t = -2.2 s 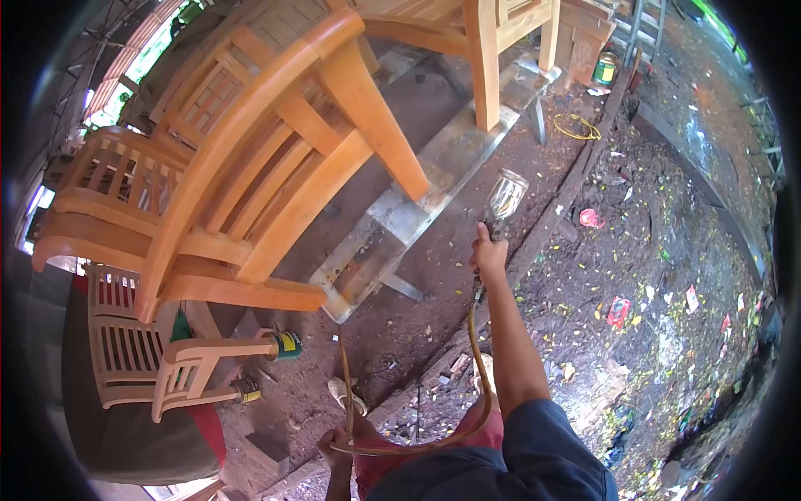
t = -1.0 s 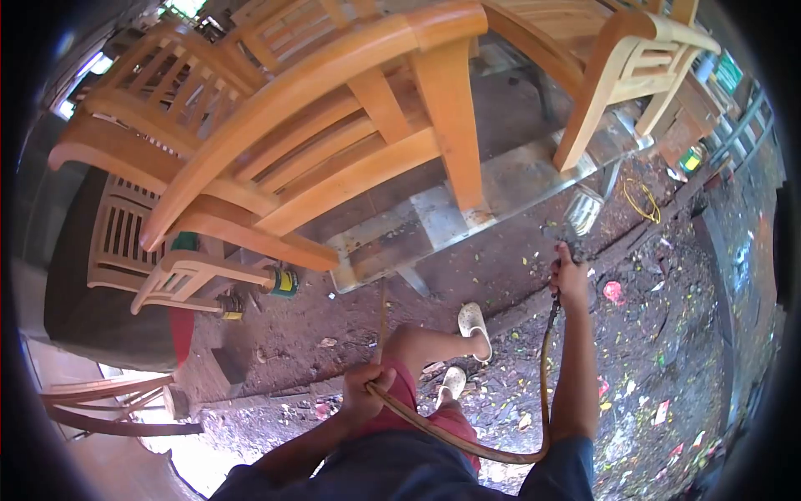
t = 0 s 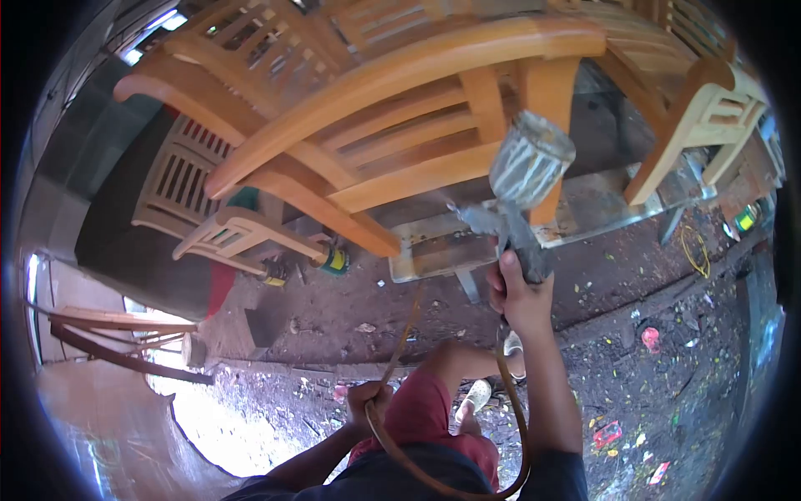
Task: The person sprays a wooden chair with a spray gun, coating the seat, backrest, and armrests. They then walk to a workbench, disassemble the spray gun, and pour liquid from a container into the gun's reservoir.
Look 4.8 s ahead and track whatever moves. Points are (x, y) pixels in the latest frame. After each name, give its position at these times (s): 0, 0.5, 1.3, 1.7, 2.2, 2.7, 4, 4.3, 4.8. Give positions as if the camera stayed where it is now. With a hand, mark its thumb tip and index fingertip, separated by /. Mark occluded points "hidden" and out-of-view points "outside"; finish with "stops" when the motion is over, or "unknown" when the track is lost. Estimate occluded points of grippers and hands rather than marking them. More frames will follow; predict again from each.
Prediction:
metal spray gun with paint cup: (516, 200) (714, 236) (661, 168) (622, 147) (567, 39) (541, 44) (540, 48) (542, 53) outside
tan rubber air hose: (432, 483) (519, 440) (698, 375) (705, 318) (642, 272) (645, 233) (636, 232) (647, 233) (647, 204)
left hand: (389, 389)/(384, 399) (513, 346)/(485, 360) (603, 284)/(581, 298) (602, 262)/(603, 286) (600, 298)/(588, 315) (627, 254)/(622, 269) (616, 244)/(610, 255) (613, 245)/(606, 256) (601, 235)/(593, 244)
right hand: (506, 249)/(493, 244) (715, 280)/(692, 266) (674, 199)/(674, 213) (630, 167)/(629, 172) (568, 52)/(566, 63) (535, 53)/(535, 62) (533, 55)/(534, 65) (535, 58)/(539, 69) outside

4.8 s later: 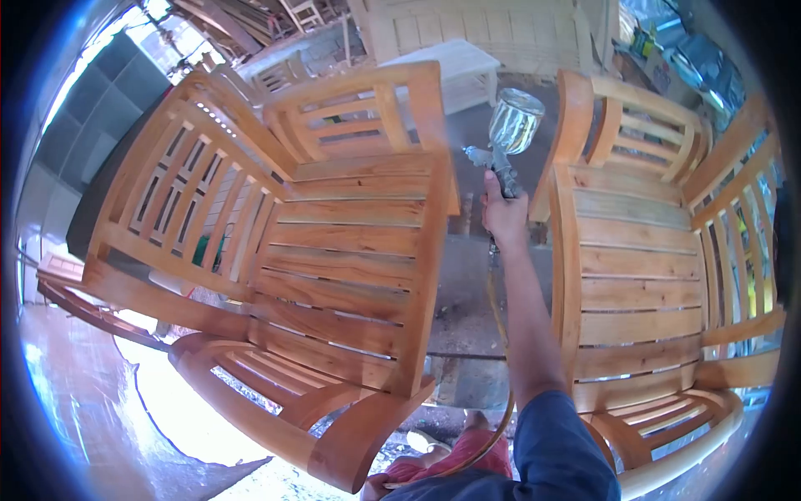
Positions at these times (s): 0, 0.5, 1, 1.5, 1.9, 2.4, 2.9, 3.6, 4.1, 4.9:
metal spray gun with paint cup: (504, 144) (468, 116) (430, 139) (230, 306) (84, 295) (203, 308) (225, 287) (336, 341) (380, 318) (230, 250)
tan rubber air hose: (469, 461) (482, 438) (502, 431) (405, 484) (421, 483) (429, 496) (448, 486) (528, 470) (513, 496) (455, 489)
left hand: (400, 472)/(396, 471) (399, 470)/(396, 467) (404, 471)/(401, 465) (383, 488)/(375, 480) (344, 487)/(350, 494) (339, 491)/(341, 499) (356, 493)/outside (395, 482)/(393, 470) (394, 481)/(390, 470) (358, 484)/(354, 479)
right hand: (488, 174)/(483, 188) (452, 146)/(459, 157) (418, 172)/(430, 182) (253, 334)/(270, 317) (114, 340)/(127, 320) (228, 336)/(244, 332) (245, 315)/(265, 312) (380, 355)/(370, 332) (426, 361)/(410, 341) (266, 312)/(305, 316)

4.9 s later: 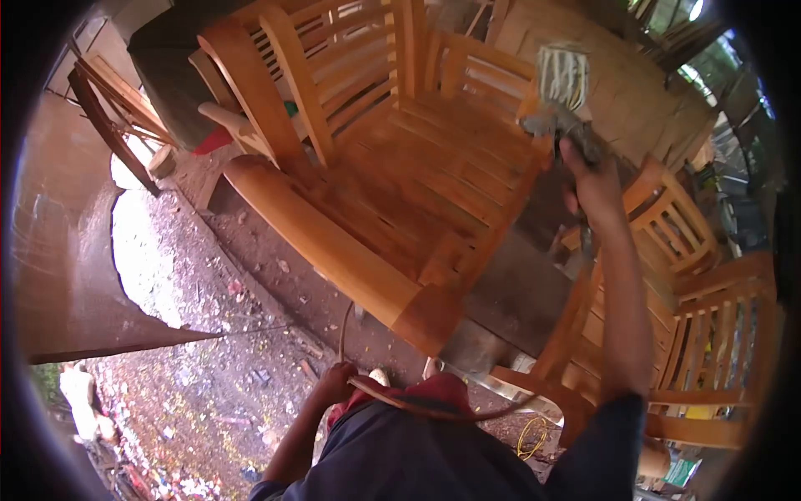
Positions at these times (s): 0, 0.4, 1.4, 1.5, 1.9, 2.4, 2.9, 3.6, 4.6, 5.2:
metal spray gun with paint cup: (563, 106) (609, 330) outside outside outside outside (619, 487) (565, 464) (590, 467) (571, 427)
tan rubber air hose: (451, 416) (429, 472) outside outside (384, 450) (379, 415) outside (389, 432) (360, 368) (479, 474)
left hand: (354, 383)/(352, 376) (447, 415)/(456, 406) outside/(620, 477) outside/(615, 478) outside outside outside/(565, 485) (557, 440)/(496, 438) (575, 450)/(569, 444) (562, 403)/(550, 407)
right hand: (564, 146)/(561, 165) (550, 382)/(547, 361) outside/(575, 480) outside/(562, 483) outside outside/(575, 495) outside/(529, 500) (501, 483)/(501, 471) (503, 476)/(503, 457) (450, 455)/(447, 449)

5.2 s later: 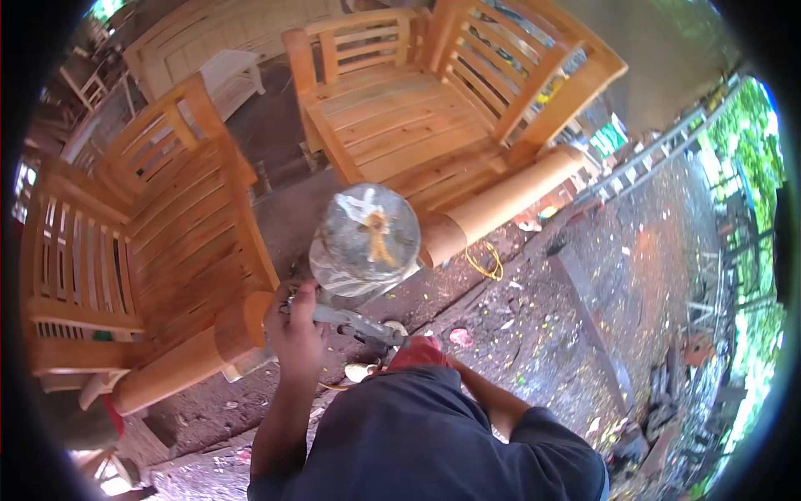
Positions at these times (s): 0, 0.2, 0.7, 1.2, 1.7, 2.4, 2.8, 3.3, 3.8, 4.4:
metal spray gun with paint cup: (353, 278) (339, 278) (339, 272) (368, 273) (383, 240) (208, 263) hidden hidden (78, 147) (124, 106)
tan rubber air hose: (335, 387) (352, 368) (338, 378) (342, 404) (389, 370) (345, 360) (321, 364) (326, 407) (316, 402) (281, 300)
left hand: (304, 284)/(316, 291) (298, 284)/(306, 292) (295, 282)/(303, 284) (309, 281)/(306, 274) (385, 361)/(388, 354) (352, 383)/(326, 351) (314, 417)/(312, 418) (331, 468)/(333, 473) (305, 463)/(303, 468) (284, 389)/(277, 392)
right hand: (424, 355)/(420, 354) (431, 340)/(428, 345) (407, 330)/(394, 320) (379, 342)/(361, 335) (403, 305)/(400, 291) (248, 350)/(240, 326) (69, 386)/(72, 374) (64, 386)/(62, 371) (89, 175)/(108, 175) (130, 129)/(140, 128)

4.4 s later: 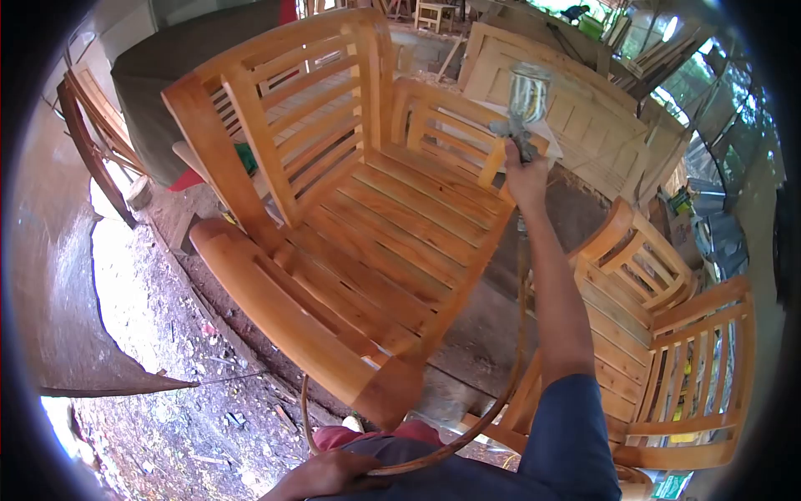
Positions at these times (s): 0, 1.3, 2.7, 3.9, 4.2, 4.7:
metal spray gun with paint cup: (523, 115) (537, 376) (396, 473) (271, 433) (277, 453) (271, 460)
tan rubber air hose: (463, 441) outside outside (233, 473) (225, 467) (231, 473)
left hand: (382, 483)/(371, 474) outside outside (207, 414)/(208, 422) (199, 410)/(199, 418) (203, 414)/(200, 421)
right hand: (509, 142)/(510, 151) (513, 413)/(514, 411) (406, 497)/(401, 486) (265, 456)/(271, 448) (257, 453)/(272, 451) (255, 461)/(265, 458)

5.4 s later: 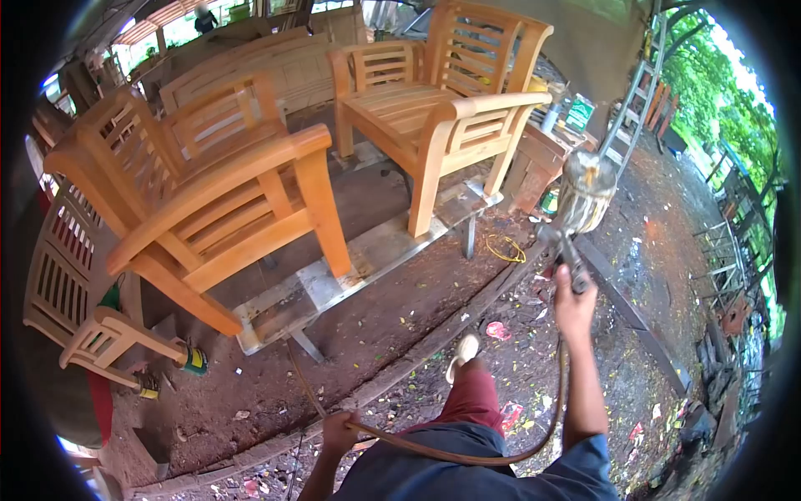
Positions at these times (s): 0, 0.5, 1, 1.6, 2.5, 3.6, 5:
metal spray gun with paint cup: (576, 223) (598, 100) (611, 88) (630, 112) (586, 153) (577, 147) (563, 124)
tan rubber air hose: (469, 460) (607, 335) (621, 282) (600, 265) (578, 279) (571, 271) (597, 267)
left hand: (360, 414)/(356, 425) (518, 290)/(505, 307) (524, 257)/(513, 271) (517, 247)/(507, 259) (510, 257)/(498, 268) stops
right hand: (564, 264)/(554, 270) (613, 123)/(609, 139) (614, 102)/(619, 118) (626, 124)/(626, 140) (583, 172)/(579, 182) (572, 163)/(570, 173) (565, 141)/(568, 148)

